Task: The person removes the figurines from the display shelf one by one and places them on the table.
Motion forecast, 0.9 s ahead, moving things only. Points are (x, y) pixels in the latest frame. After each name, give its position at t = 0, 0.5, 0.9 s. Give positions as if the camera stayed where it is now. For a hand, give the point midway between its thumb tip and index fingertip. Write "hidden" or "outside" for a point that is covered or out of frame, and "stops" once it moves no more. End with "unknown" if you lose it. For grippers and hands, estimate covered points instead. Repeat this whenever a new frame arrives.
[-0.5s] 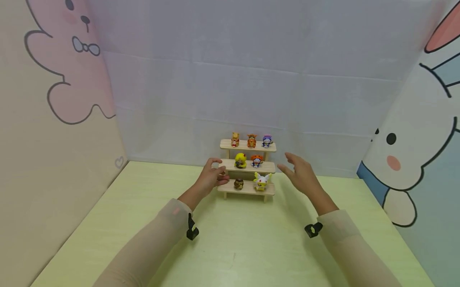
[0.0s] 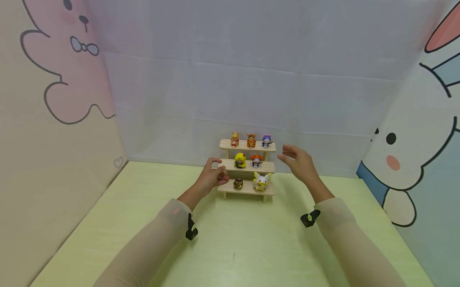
right hand: (280, 151) (277, 144) (272, 139)

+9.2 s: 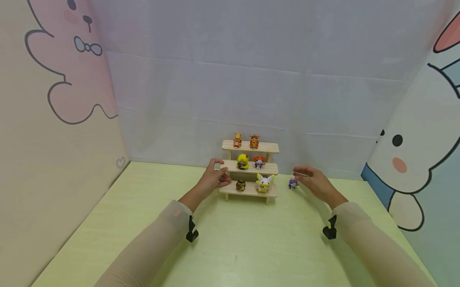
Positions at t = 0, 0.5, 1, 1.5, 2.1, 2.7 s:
right hand: (293, 173) (292, 166) (288, 158) (284, 151) (280, 144) (270, 140)

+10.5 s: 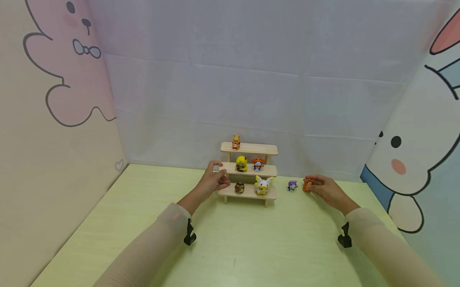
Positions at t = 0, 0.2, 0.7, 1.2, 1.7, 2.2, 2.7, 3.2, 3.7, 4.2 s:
right hand: (305, 182) (306, 182) (305, 182) (305, 183) (307, 178) (306, 172) (302, 164) (290, 155) (281, 148) (267, 145)

